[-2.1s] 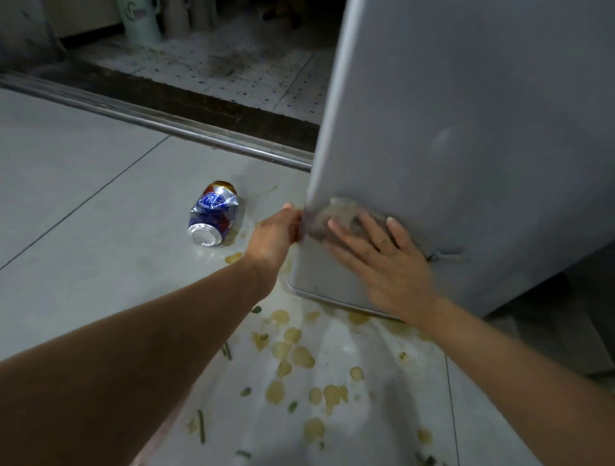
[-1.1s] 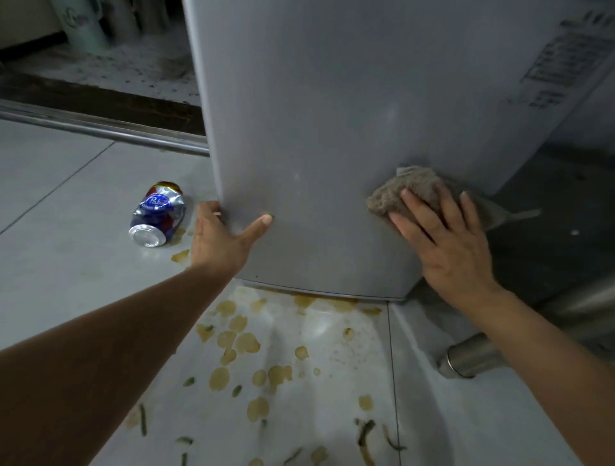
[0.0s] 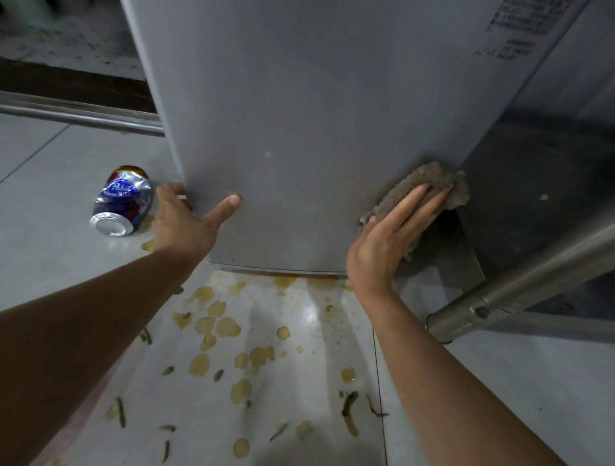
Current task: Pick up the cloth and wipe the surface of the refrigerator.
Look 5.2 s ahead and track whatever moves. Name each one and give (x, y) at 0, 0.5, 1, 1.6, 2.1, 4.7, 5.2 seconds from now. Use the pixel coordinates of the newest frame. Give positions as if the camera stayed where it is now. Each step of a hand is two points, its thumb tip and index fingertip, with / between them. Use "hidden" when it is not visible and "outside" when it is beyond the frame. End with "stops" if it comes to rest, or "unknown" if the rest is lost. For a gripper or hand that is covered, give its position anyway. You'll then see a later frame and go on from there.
gray-brown cloth: (415, 195) (378, 264) (341, 260) (323, 259) (262, 256) (347, 280) (360, 285)
left hand: (237, 194)/(189, 185) (237, 198)/(193, 187) (222, 201)/(196, 194) (187, 227)/(205, 224) (184, 223)/(204, 227) (219, 226)/(202, 230) (221, 227)/(206, 231)
right hand: (377, 213)/(428, 185) (369, 260)/(406, 263) (300, 247)/(351, 267) (298, 252)/(341, 263) (245, 252)/(288, 264) (366, 274)/(375, 275) (382, 266)/(392, 278)

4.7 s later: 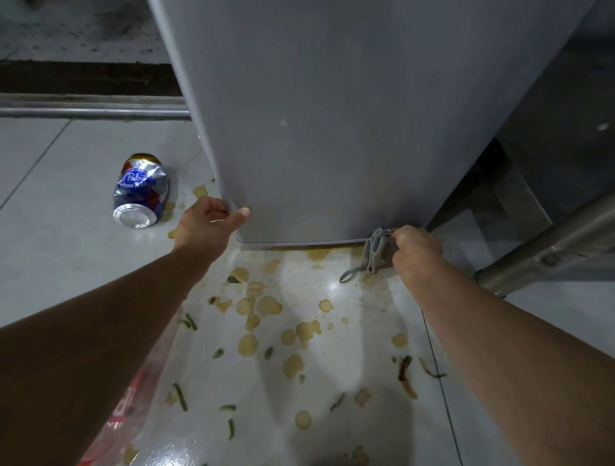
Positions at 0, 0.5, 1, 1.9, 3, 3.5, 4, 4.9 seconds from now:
gray-brown cloth: (382, 246) (397, 250) (405, 247) (517, 109) outside hidden hidden hidden
left hand: (248, 203)/(230, 209) (250, 203)/(234, 209) (250, 204)/(233, 211) (230, 158)/(222, 175) unknown
right hand: (403, 237)/(411, 238) (420, 227)/(431, 238) (422, 229)/(440, 226) (538, 93)/(564, 72) unknown

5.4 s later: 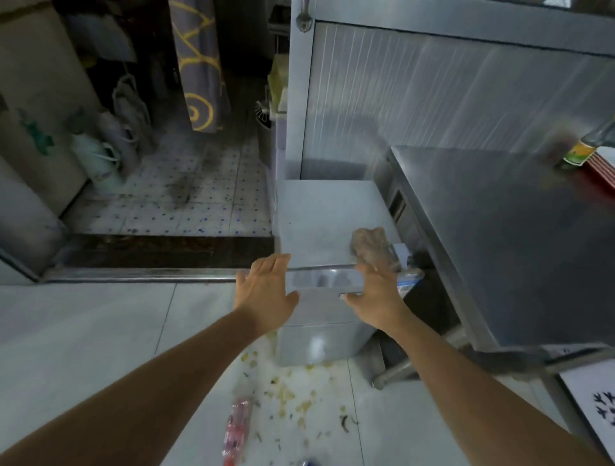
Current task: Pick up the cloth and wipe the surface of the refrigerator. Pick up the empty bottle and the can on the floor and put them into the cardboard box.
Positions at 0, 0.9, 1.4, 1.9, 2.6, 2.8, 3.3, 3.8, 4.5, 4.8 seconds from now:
crushed blue and silver beer can: (226, 334) (226, 334) (226, 334) (226, 334) (226, 334) (226, 334) (225, 334) (231, 339) (205, 328) (196, 323)
empty pink plastic bottle: (236, 430) (236, 430) (236, 430) (236, 430) (236, 425) (237, 421) (242, 372) (247, 365) (223, 358) (218, 372)
left hand: (299, 285)/(286, 246) (208, 382)/(198, 344) (162, 343)/(168, 316) (182, 364)/(189, 342) (207, 391)/(216, 374) (207, 384)/(215, 368) (224, 347)/(217, 340) (227, 342)/(217, 345) (194, 324)/(191, 318) (181, 317)/(182, 309)
right hand: (343, 290)/(355, 260) (264, 399)/(280, 364) (203, 368)/(231, 352) (205, 407)/(229, 395) (220, 428)/(249, 427) (225, 423)/(246, 424) (226, 371)/(247, 373) (233, 365)/(251, 365) (202, 352)/(226, 361) (188, 363)/(215, 380)

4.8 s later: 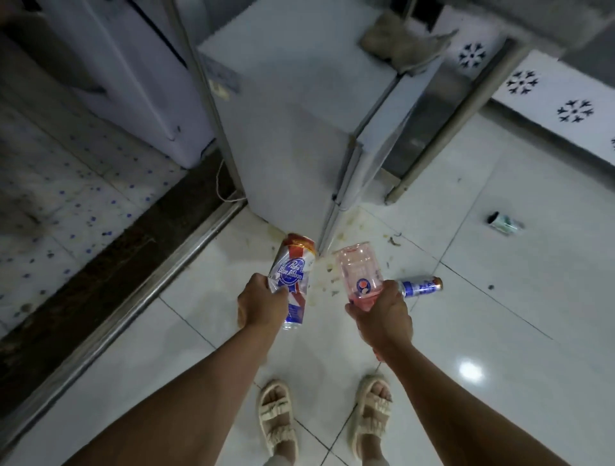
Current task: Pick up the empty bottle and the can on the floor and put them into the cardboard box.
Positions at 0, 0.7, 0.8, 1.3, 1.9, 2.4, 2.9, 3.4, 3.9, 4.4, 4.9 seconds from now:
crushed blue and silver beer can: (291, 279) outside outside outside outside outside outside outside outside outside outside
empty pink plastic bottle: (362, 284) outside outside outside outside outside outside outside outside outside outside
left hand: (285, 286)/(271, 282) outside outside outside outside outside outside outside outside outside outside
right hand: (346, 303)/(379, 288) outside outside outside unknown

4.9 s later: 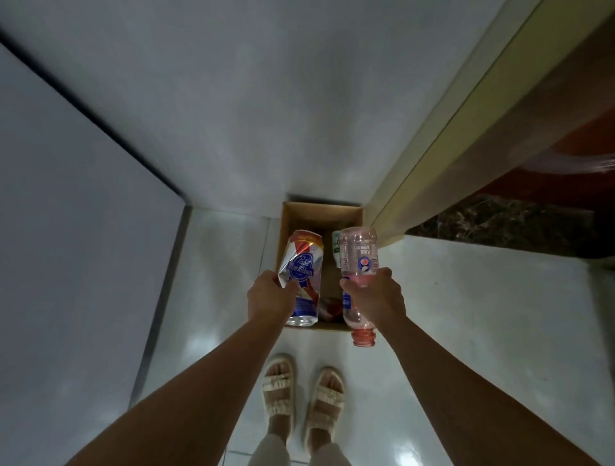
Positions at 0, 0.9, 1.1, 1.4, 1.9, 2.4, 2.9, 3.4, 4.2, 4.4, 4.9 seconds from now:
crushed blue and silver beer can: (302, 277) (305, 284) (305, 285) (298, 291) (298, 291) (298, 291) hidden hidden hidden hidden hidden
empty pink plastic bottle: (360, 279) (328, 281) (324, 281) (316, 261) (316, 261) (316, 261) (316, 261) (316, 261) hidden hidden hidden
left hand: (294, 280)/(285, 280) (304, 285)/(298, 283) (307, 288)/(301, 285) (305, 279)/(297, 275) (293, 274)/(272, 261) outside/(228, 421) unknown
right hand: (342, 277)/(372, 273) (317, 283)/(333, 277) (320, 284)/(339, 276) (319, 286)/(341, 272) (325, 289)/(359, 261) (343, 442)/(385, 350) outside unknown

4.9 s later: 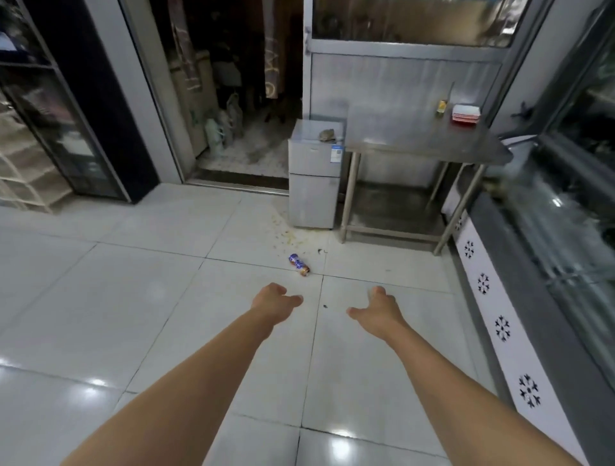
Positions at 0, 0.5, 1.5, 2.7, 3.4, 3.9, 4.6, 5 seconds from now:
tall blue and silver beer can: (299, 264) (299, 264) (299, 264) (299, 264) (298, 264) (298, 269) (303, 221) (305, 194)
short green and white can: (376, 299) (376, 299) (376, 299) (369, 291) (322, 261) (322, 262) (330, 216) (336, 188)
left hand: (302, 293)/(286, 291) (331, 213)/(320, 215) (365, 219)/(360, 221) (351, 274)/(347, 274) (308, 260)/(298, 260) (307, 264)/(296, 265) (311, 216)/(302, 213) (313, 187)/(302, 185)
right hand: (347, 304)/(374, 289) (354, 228)/(373, 226) (374, 233)/(385, 237) (363, 292)/(375, 293) (318, 263)/(327, 260) (318, 265)/(327, 260) (326, 218)/(335, 215) (331, 190)/(342, 188)

